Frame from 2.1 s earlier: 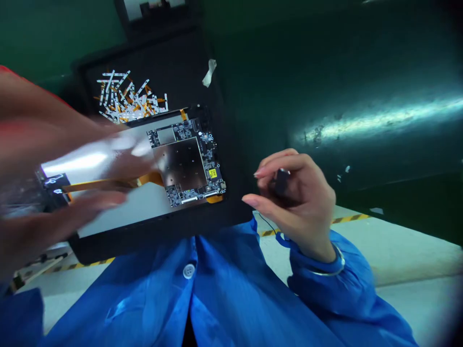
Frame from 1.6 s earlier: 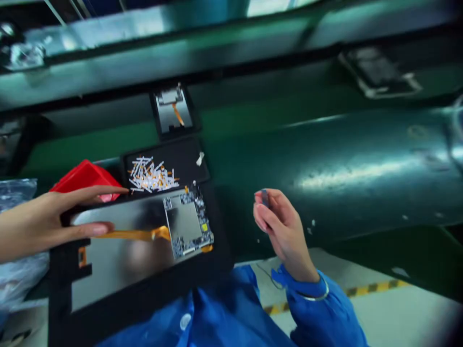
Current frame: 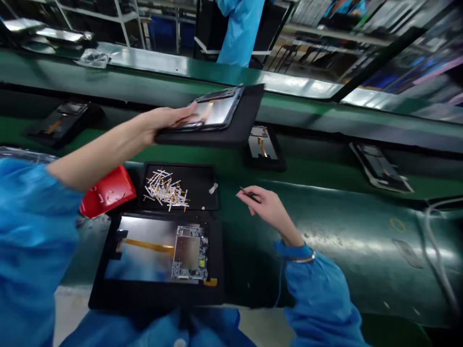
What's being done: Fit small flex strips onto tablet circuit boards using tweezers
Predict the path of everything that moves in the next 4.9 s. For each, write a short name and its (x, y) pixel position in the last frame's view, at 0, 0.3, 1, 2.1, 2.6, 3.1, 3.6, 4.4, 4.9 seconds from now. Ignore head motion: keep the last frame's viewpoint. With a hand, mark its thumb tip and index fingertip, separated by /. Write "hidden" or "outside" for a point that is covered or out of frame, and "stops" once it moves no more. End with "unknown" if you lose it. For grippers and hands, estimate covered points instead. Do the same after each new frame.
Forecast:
metal tweezers: (250, 195) (197, 177) (205, 169) (221, 175) (224, 193) (220, 211) (217, 215) (226, 192) (230, 189)
open tablet on black foam pad: hidden (167, 239) (165, 250) stops
small white flex strip: hidden hidden (193, 168) (203, 176) (199, 196) (196, 209) (198, 207) (207, 209) (208, 207)
right hand: (236, 195)/(238, 197) (184, 180)/(183, 177) (187, 172)/(190, 173) (199, 186)/(207, 166) (206, 198)/(201, 197) (206, 209)/(202, 209) (210, 211)/(200, 211) (219, 189)/(225, 194) (220, 191)/(228, 190)

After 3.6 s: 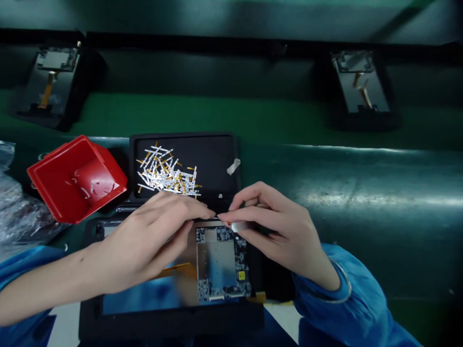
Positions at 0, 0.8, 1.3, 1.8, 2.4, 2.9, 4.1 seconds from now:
metal tweezers: (250, 228) (268, 191) (275, 184) (279, 185) (279, 186) (277, 186) (444, 298)
small white flex strip: (216, 216) (229, 215) (233, 214) (232, 212) (233, 212) (233, 212) (235, 220)
left hand: (189, 224)/(210, 217) (201, 240)/(224, 236) (205, 244)/(224, 237) (203, 246)/(230, 231) (200, 244)/(229, 231) (200, 247)/(228, 229) (207, 251)/(238, 241)
right hand: (236, 218)/(220, 221) (256, 187)/(264, 192) (255, 189)/(269, 184) (254, 192)/(273, 185) (253, 191)/(271, 184) (255, 190)/(272, 184) (350, 274)/(336, 285)

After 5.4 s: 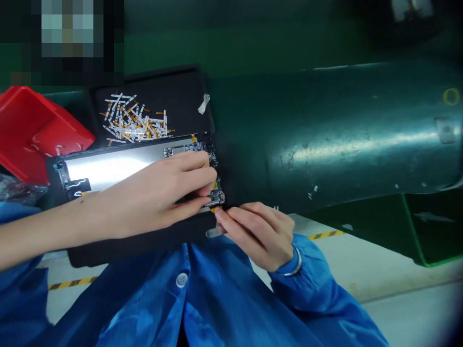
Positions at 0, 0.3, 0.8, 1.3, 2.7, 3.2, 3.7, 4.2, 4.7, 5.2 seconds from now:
metal tweezers: (235, 225) (232, 227) (232, 231) (226, 230) (255, 215) (311, 161) (349, 139) (290, 102) (201, 85) (191, 74)
open tablet on black foam pad: (141, 188) (140, 187) (139, 187) (139, 184) (143, 180) (143, 199) (199, 88) outside stops
open tablet on black foam pad: (67, 27) (67, 27) (67, 27) (67, 27) (67, 27) (67, 27) (67, 27) (122, 14) (148, 7) (136, 177)
left hand: (207, 195)/(202, 202) (210, 195)/(203, 203) (208, 194)/(203, 201) (207, 194)/(203, 201) (189, 209)/(205, 217) (115, 180)/(100, 156) unknown
right hand: (221, 218)/(216, 224) (223, 219)/(216, 218) (221, 218)/(216, 213) (221, 217)/(216, 212) (229, 209)/(233, 204) (292, 160)/(290, 164) (340, 125)/(328, 138) (273, 104)/(269, 116) (194, 91)/(192, 93) (156, 118)/(151, 106)

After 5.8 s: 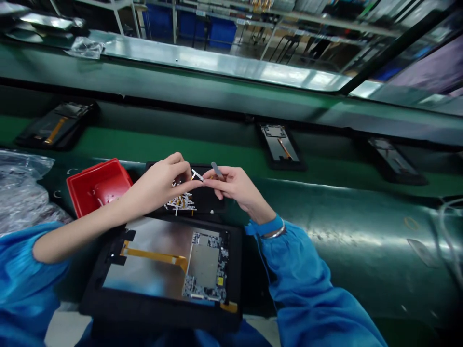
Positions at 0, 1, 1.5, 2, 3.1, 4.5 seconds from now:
metal tweezers: (219, 174) (241, 208) (245, 239) (228, 235) (280, 210) (257, 208)
small white flex strip: (198, 175) (205, 217) (216, 224) (205, 222) (224, 225) (227, 224)
left hand: (201, 183)/(187, 186) (206, 208)/(205, 215) unknown
right hand: (200, 184)/(201, 182) (206, 214)/(204, 213) (229, 229)/(219, 226) (225, 225)/(211, 231) (278, 207)/(261, 217) (237, 217)/(254, 211)

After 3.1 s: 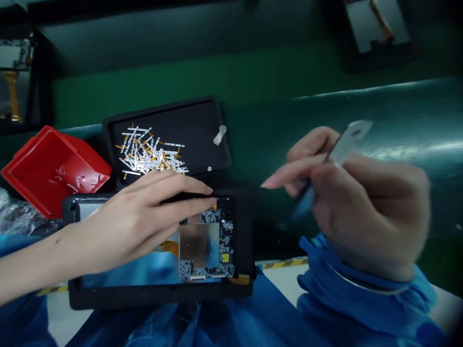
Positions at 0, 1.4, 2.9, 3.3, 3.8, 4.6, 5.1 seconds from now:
metal tweezers: (329, 169) (270, 166) hidden (260, 311) (227, 326) (220, 320) (220, 320)
open tablet on black foam pad: (156, 241) (156, 241) (151, 238) (145, 234) (146, 232) (143, 228) (146, 228)
left hand: (180, 213)/(214, 202) (185, 228)/(215, 223) (197, 261)/(218, 252) (224, 278)/(216, 274) (219, 273)/(210, 280) (219, 279)/(207, 281) (218, 280)/(208, 281)
right hand: (324, 160)/(278, 186) (231, 189)/(262, 171) unknown

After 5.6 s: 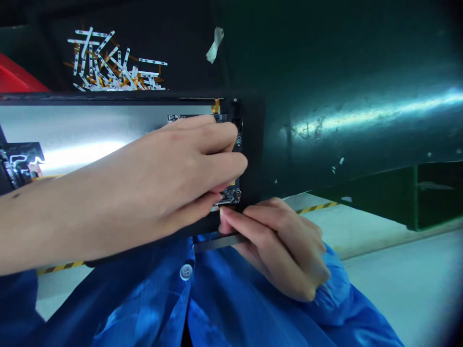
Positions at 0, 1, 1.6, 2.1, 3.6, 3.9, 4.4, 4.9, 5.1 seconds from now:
metal tweezers: (226, 241) (251, 216) (354, 156) outside hidden hidden hidden (241, 63) (207, 45)
open tablet on black foam pad: (123, 166) (122, 165) (167, 114) hidden hidden hidden hidden hidden hidden
small white flex strip: (215, 102) (215, 103) (276, 7) hidden hidden hidden hidden hidden hidden
small white flex strip: hidden hidden hidden hidden hidden hidden hidden (80, 78) (132, 69)
curled white backing paper: hidden hidden hidden hidden hidden hidden hidden (64, 108) (118, 98)
left hand: (224, 191)/(211, 201) (213, 203)/(206, 216) unknown
right hand: (228, 218)/(224, 216) (239, 205)/(239, 207) (318, 159)/(320, 170) outside/(444, 112) unknown

